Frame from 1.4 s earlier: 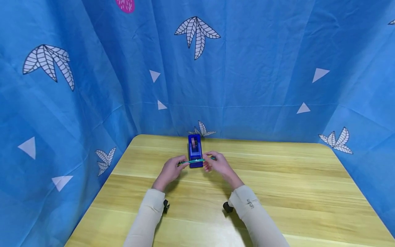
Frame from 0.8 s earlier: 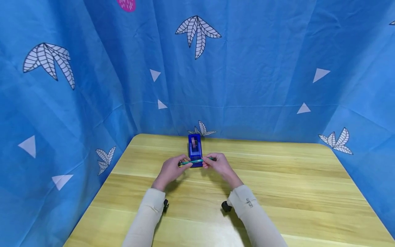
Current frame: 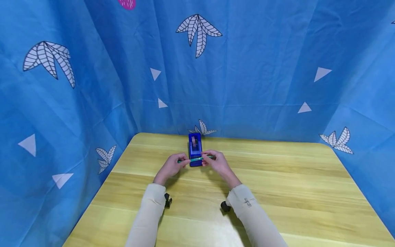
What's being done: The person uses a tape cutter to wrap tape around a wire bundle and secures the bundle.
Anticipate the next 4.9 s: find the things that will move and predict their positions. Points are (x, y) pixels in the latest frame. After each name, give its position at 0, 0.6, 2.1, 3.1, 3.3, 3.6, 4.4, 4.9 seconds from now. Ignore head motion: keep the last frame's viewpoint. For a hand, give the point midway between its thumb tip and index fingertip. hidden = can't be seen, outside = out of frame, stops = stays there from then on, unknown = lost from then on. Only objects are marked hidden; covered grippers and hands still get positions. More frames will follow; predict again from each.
left hand: (190, 162) (192, 161) (197, 156) stops

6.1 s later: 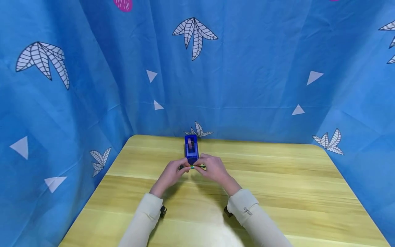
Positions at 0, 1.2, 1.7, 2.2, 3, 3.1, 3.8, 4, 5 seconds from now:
right hand: (196, 166) (198, 167) (198, 168) (198, 167) (197, 168) (197, 167) (207, 165) stops

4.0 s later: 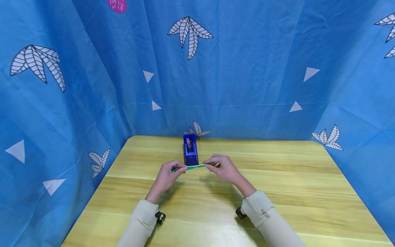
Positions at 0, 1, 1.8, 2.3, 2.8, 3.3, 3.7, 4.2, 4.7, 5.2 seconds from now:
green and yellow wire bundle: (196, 167) (195, 168) (198, 170) (200, 170) (207, 170) (217, 168) (222, 167) (224, 168) (223, 173) (222, 176)
left hand: (188, 168) (190, 169) (191, 170) (194, 171) (198, 169) (206, 166) (210, 165) (212, 167) (212, 171) (211, 175)
right hand: (206, 164) (204, 166) (205, 168) (208, 169) (218, 168) (228, 167) (233, 167) (235, 169) (234, 175) (234, 178)

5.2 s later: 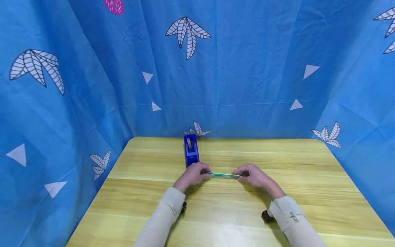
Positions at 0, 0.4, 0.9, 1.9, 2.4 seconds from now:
left hand: (213, 175) (212, 176) (212, 176) (203, 170) (180, 165)
right hand: (236, 177) (236, 177) (235, 178) (236, 176) (255, 169)

